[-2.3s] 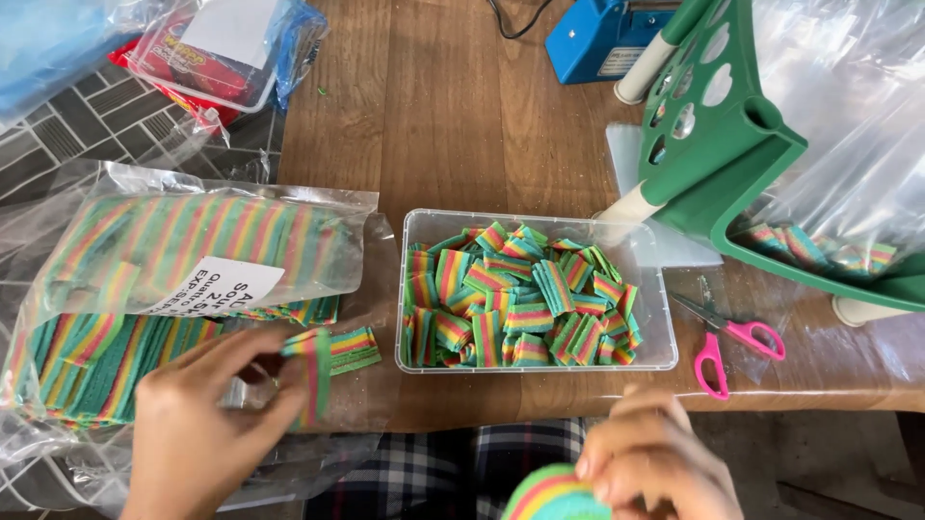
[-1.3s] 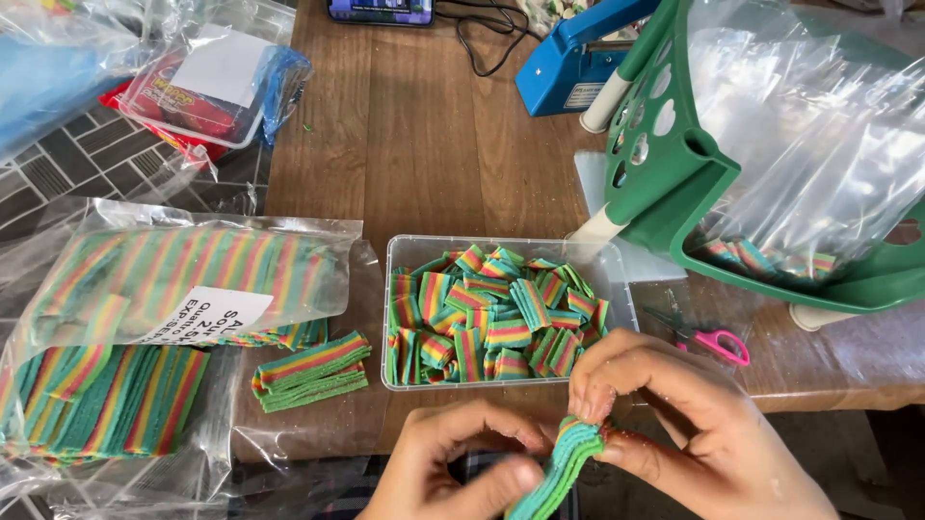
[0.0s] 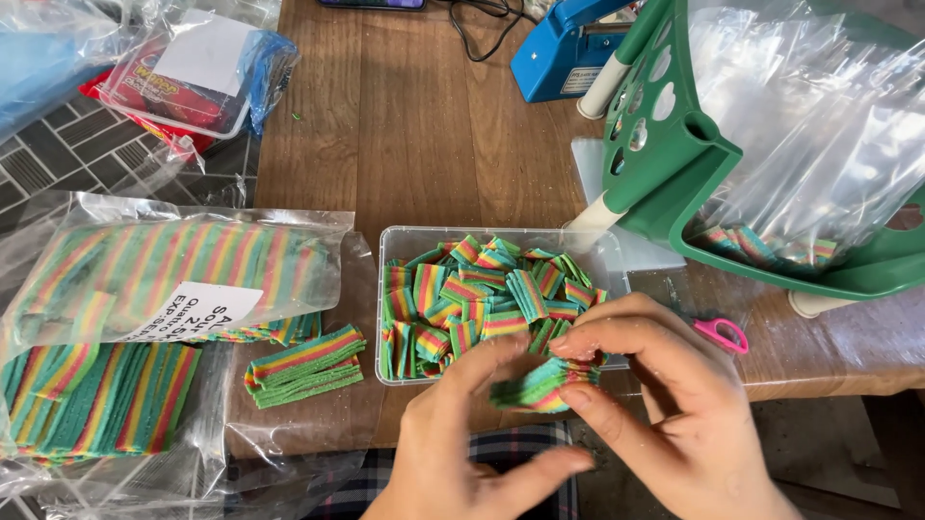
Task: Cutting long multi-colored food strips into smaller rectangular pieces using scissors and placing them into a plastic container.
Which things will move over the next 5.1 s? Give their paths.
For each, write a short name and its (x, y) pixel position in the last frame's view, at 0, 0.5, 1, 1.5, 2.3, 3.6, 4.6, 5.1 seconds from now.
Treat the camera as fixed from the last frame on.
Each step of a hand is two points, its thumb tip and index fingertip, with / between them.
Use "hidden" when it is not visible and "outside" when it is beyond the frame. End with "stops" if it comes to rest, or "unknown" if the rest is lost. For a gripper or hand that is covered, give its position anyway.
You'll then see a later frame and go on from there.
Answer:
pink-handled scissors: (711, 331) (711, 331) (711, 331) (713, 348) (724, 360) (623, 395) stops
stack of rainbow candy strips: (549, 384) (582, 409) (485, 398) (485, 368) (494, 295) (558, 347) (560, 351) (552, 357)
left hand: (582, 455)/(515, 338) (573, 456)/(568, 445) (474, 438)/(489, 362) (477, 400)/(504, 347) (483, 325)/(513, 276) (529, 384)/(586, 340) (536, 377)/(592, 334) (522, 384)/(582, 352)
right hand: (571, 388)/(565, 352) (609, 402)/(607, 358) (701, 358)/(707, 327) (722, 374)/(730, 346) (731, 391)/(735, 357) (599, 488)/(612, 401) (589, 468)/(644, 406) (591, 450)/(657, 430)

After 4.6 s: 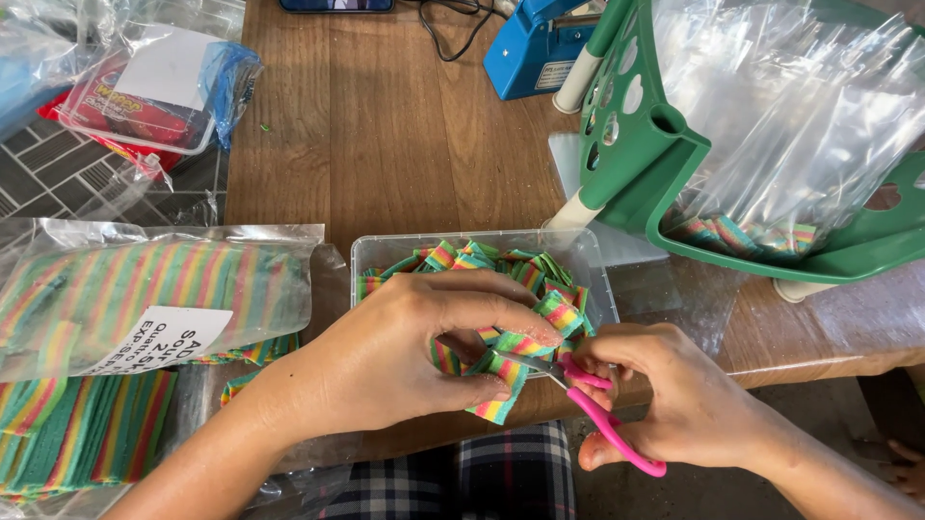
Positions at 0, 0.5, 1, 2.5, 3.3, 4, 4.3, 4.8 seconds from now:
pink-handled scissors: (581, 393) (587, 393) (660, 386) (652, 320) stops
stack of rainbow candy strips: (523, 354) (517, 360) (535, 281) hidden hidden hidden hidden hidden
stack of rainbow candy strips: (238, 386) (238, 386) (238, 386) (293, 385) (380, 435) (419, 445) (425, 450) (413, 444)
left hand: (502, 381)/(553, 336) (489, 389)/(545, 354) (479, 343)/(523, 308) (295, 416)/(285, 359) (383, 471)/(406, 403) (419, 478)/(456, 426) (432, 477)/(465, 424) (419, 457)/(447, 420)
right hand: (568, 467)/(619, 402) (570, 448)/(634, 425) (634, 409)/(660, 393) (541, 409)/(539, 410) (407, 452)/(419, 396) (462, 460)/(470, 457) (465, 452)/(475, 441) (483, 464)/(478, 466)

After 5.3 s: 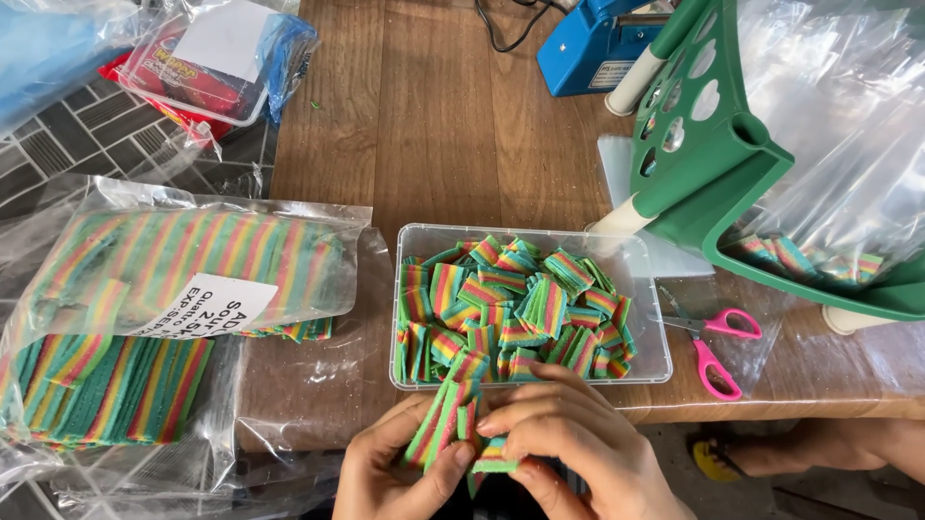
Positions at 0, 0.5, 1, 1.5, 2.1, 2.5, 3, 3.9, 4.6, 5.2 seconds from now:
stack of rainbow candy strips: (455, 422) (476, 435) (493, 450) (494, 453) (473, 410) (507, 436) (517, 458) (519, 458) (528, 468) (507, 458)
left hand: (468, 445)/(470, 404) (496, 452)/(495, 407) (508, 472)/(503, 420) (509, 474)/(506, 424) (453, 425)/(494, 387) (500, 460)/(521, 405) (505, 476)/(529, 427) (501, 476)/(530, 428) (522, 489)/(547, 454) (512, 465)/(543, 456)
right hand: (515, 461)/(508, 454) (547, 505)/(542, 499) (516, 458)/(542, 444) (527, 452)/(538, 422) (542, 478)/(545, 477) (539, 461)/(540, 443) (537, 469)/(546, 448) (551, 464)/(546, 461) (567, 499)/(562, 508) (535, 490)/(550, 466)

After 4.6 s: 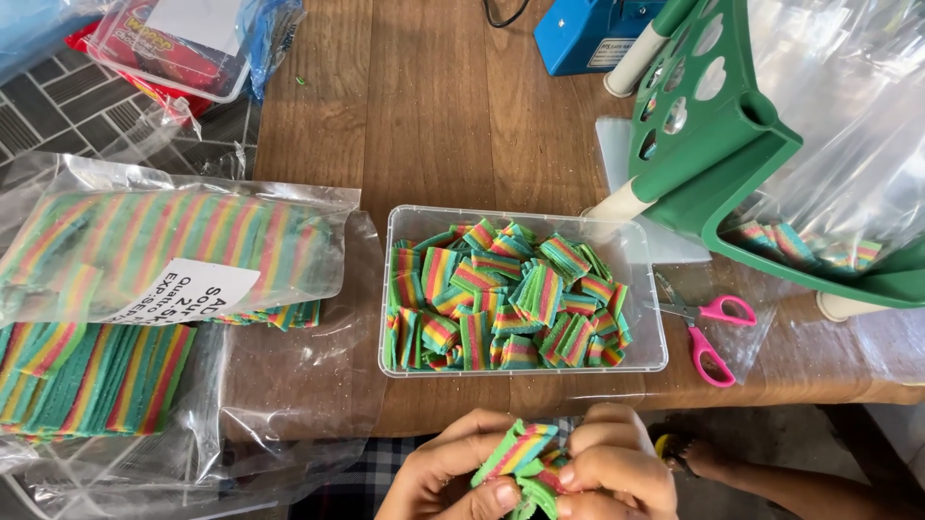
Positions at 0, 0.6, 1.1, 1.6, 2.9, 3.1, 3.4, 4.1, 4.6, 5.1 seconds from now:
stack of rainbow candy strips: (523, 462) (501, 450) (365, 357) (476, 454) (471, 416) (504, 462) (514, 466) (515, 469) stops
left hand: (516, 485)/(542, 447) (506, 457)/(538, 448) (380, 363)/(393, 345) (491, 453)/(495, 427) (440, 433)/(494, 372) (478, 460)/(517, 398) (485, 472)/(524, 408) (494, 481)/(530, 427) (497, 484)/(528, 434) (500, 475)/(532, 435)
right hand: (563, 493)/(557, 502) (529, 484)/(545, 460) (653, 493)/(637, 512) (514, 472)/(526, 454) (525, 499)/(511, 514) (534, 471)/(523, 451) (539, 480)/(538, 447) (532, 486)/(535, 453) (542, 487)/(537, 459) (544, 476)/(535, 455)

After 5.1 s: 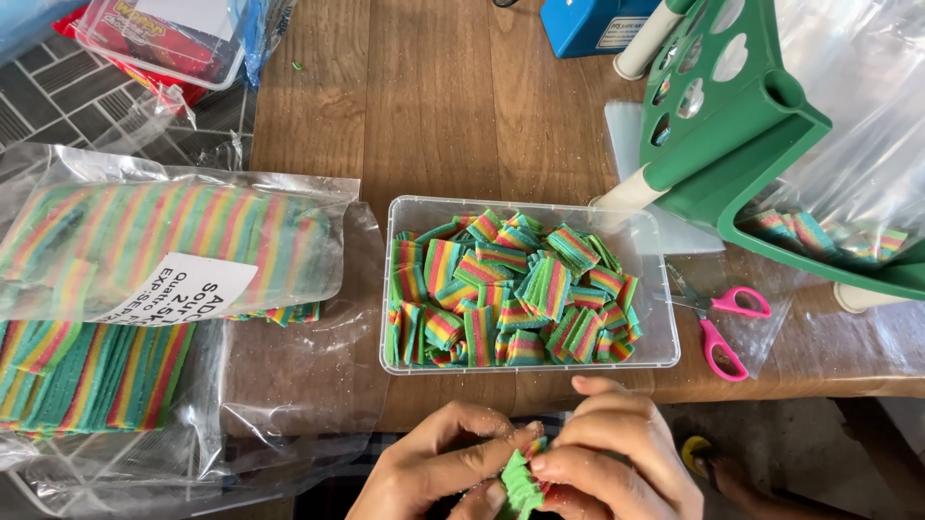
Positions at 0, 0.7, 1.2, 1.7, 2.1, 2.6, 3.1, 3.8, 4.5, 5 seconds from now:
pink-handled scissors: (711, 316) (711, 316) (711, 316) (711, 316) (711, 316) (711, 316) (702, 320) (725, 325) (794, 340) (794, 340)
stack of rainbow candy strips: (522, 477) (498, 485) (522, 447) (520, 429) (552, 417) (507, 387) (467, 402) (524, 358) (554, 431) (575, 436)
thin bunch of rainbow candy strips: hidden (498, 437) (152, 371) (185, 374) stops
left hand: (503, 476)/(535, 435) (486, 442)/(516, 437) (123, 370)/(118, 344) outside/(461, 400) (552, 477)/(536, 418) (507, 414)/(538, 374) (447, 423)/(482, 306) (525, 387)/(546, 289) outside/(572, 408) (545, 461)/(584, 415)
right hand: (548, 482)/(538, 457) (543, 481)/(538, 493) (575, 431)/(593, 444) (587, 402)/(580, 393) (575, 382)/(600, 376) (706, 318)/(706, 287) (734, 342)/(744, 319) unknown

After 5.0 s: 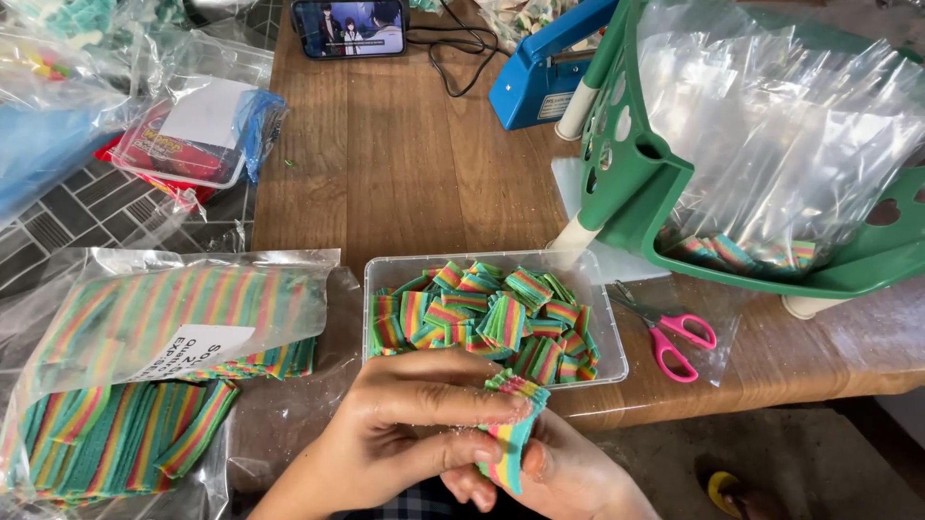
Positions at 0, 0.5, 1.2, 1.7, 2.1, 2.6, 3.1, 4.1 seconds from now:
pink-handled scissors: (661, 331) (661, 331) (663, 331) (677, 335) (735, 337) (595, 386) stops
stack of rainbow candy strips: (510, 428) (516, 410) (431, 361) (470, 304) (505, 309) (535, 351) (535, 356) (523, 357)
left hand: (489, 451)/(513, 408) (511, 450)/(532, 379) (416, 408)/(396, 316) (466, 347)/(473, 263) (495, 354)/(523, 260) (520, 400)/(579, 304) (520, 402)/(577, 303) (503, 391)/(573, 320)
right hand: (538, 454)/(458, 449) (558, 467)/(509, 372) (693, 358)/(703, 325) (686, 363)/(697, 333) (722, 402)/(751, 320) (612, 476)/(577, 380) (601, 476)/(573, 379) (581, 441)/(636, 415)

